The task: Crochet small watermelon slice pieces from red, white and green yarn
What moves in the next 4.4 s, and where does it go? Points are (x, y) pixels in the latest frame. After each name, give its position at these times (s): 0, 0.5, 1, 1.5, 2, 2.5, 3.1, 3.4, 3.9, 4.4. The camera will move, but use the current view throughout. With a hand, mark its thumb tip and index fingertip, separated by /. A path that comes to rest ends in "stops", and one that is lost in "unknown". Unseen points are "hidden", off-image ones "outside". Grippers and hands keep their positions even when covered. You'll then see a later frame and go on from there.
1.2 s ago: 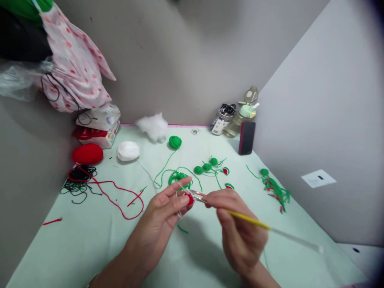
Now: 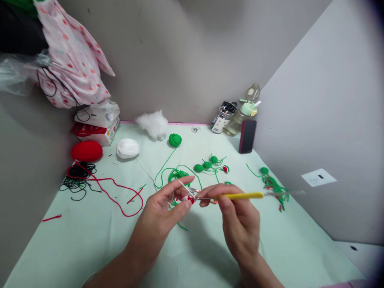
yellow-handled crochet hook: (241, 196) (245, 199) (233, 187) (245, 231) (238, 188) (245, 204) (242, 194) (242, 196) (250, 226) (241, 237)
left hand: (193, 195)/(193, 179) (191, 189)/(189, 175) (194, 195)/(193, 179) (188, 195)/(186, 194) (193, 194)/(193, 180) (189, 193)/(189, 181) (193, 195)/(191, 179) (190, 194)/(189, 181) (191, 193)/(189, 181) (192, 195)/(188, 184)
right hand: (220, 195)/(206, 197) (220, 197)/(208, 196) (221, 186)/(210, 192) (214, 213)/(199, 211) (225, 187)/(212, 193) (220, 198)/(207, 200) (223, 192)/(211, 195) (222, 194)/(211, 197) (221, 211)/(205, 209) (210, 215)/(195, 214)

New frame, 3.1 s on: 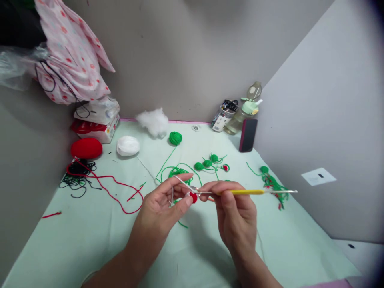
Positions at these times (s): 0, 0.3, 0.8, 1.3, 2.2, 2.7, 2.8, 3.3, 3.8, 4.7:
yellow-handled crochet hook: (244, 192) (244, 194) (252, 223) (243, 234) (235, 210) (231, 197) (232, 193) (241, 197) (244, 202) (231, 215)
right hand: (225, 190)/(213, 192) (224, 191)/(212, 195) (222, 209)/(207, 206) (211, 212)/(196, 211) (204, 200)/(194, 199) (210, 191)/(202, 193) (211, 191)/(202, 191) (219, 194)/(207, 195) (217, 201)/(203, 201) (202, 200)/(191, 198)

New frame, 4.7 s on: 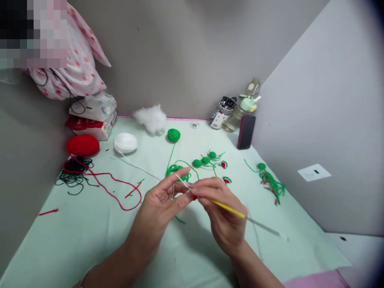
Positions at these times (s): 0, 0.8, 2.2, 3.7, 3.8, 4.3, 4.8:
yellow-handled crochet hook: (228, 209) (226, 198) (218, 189) outside outside outside outside
red and white crochet watermelon piece: (193, 195) (192, 196) (194, 200) hidden hidden outside outside
loose green yarn: (177, 172) (177, 172) (177, 172) (187, 189) (192, 181) (212, 215) outside
white yarn strand: (182, 181) (182, 181) (182, 182) (159, 258) stops
left hand: (196, 189)/(190, 170) (195, 189)/(191, 171) (197, 189)/(191, 172) (197, 181)/(195, 176) (205, 177)/(204, 168) (222, 179)/(221, 181) outside
right hand: (199, 195)/(189, 193) (202, 193)/(194, 192) (200, 192)/(194, 190) outside outside outside outside

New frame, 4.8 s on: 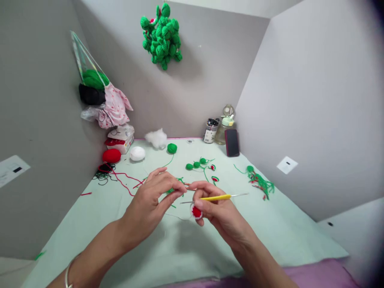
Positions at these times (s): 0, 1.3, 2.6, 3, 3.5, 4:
yellow-handled crochet hook: (216, 198) (220, 219) (228, 269) (227, 229) (229, 229) (224, 243)
red and white crochet watermelon piece: (197, 211) (201, 235) (204, 225) (196, 223) (186, 220) (187, 219)
loose green yarn: (178, 186) (162, 193) (170, 200) (168, 200) (165, 199) (165, 200)
left hand: (180, 189)/(186, 196) (177, 182)/(191, 180) (199, 219)/(202, 200) (198, 216)/(197, 197) (187, 212)/(188, 195) (191, 215)/(188, 198)
right hand: (191, 202)/(189, 193) (197, 223)/(196, 226) (208, 226)/(200, 221) (200, 224)/(198, 222) (209, 221)/(200, 220) (200, 221)/(190, 217)

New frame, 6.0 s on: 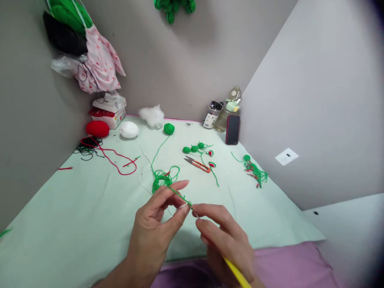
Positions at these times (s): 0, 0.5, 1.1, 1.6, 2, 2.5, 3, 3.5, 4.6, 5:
yellow-handled crochet hook: (236, 274) (242, 230) (233, 259) (232, 191) (239, 204) (242, 249) (244, 229) (238, 222) (229, 195) (229, 199)
red and white crochet watermelon piece: (187, 208) (184, 203) (185, 202) (189, 207) (186, 207) (183, 205) (184, 201) (186, 201) (201, 212) (192, 215)
left hand: (189, 202)/(188, 190) (187, 197)/(183, 182) (189, 195)/(183, 180) (191, 199)/(185, 176) (188, 199)/(185, 179) (182, 202)/(185, 190) (183, 199)/(184, 186) (186, 196)/(182, 181) (194, 204)/(190, 182) (189, 206)/(194, 191)
right hand: (202, 228)/(192, 222) (213, 215)/(198, 215) (200, 217)/(191, 215) (218, 189)/(208, 196) (217, 199)/(206, 206) (210, 219)/(193, 220) (211, 213)/(196, 217) (207, 211)/(196, 213) (217, 198)/(208, 204) (212, 207)/(201, 216)

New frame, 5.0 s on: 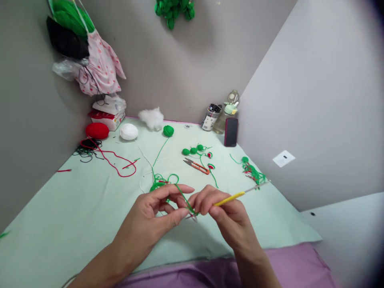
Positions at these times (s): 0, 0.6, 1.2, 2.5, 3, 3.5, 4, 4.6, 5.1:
yellow-handled crochet hook: (228, 200) (216, 206) (216, 202) (233, 214) (233, 213) (231, 236) (219, 258) (246, 220) (234, 211)
red and white crochet watermelon piece: (193, 216) (194, 224) (197, 219) (200, 204) (200, 204) (194, 207) (199, 211) (191, 210) (197, 213)
left hand: (189, 208)/(194, 192) (187, 205)/(199, 195) (180, 201)/(182, 194) (185, 189)/(188, 178) (190, 195)/(194, 188) (196, 197)/(192, 183) (201, 210)/(194, 182) (192, 203)/(189, 176) (196, 211)/(197, 185)
right hand: (212, 208)/(201, 217) (198, 215)/(190, 229) (194, 210)/(188, 216) (208, 199)/(197, 199) (208, 199)/(199, 197) (203, 206)/(195, 204) (202, 224)/(195, 220) (219, 212)/(209, 208) (212, 206)/(204, 206)

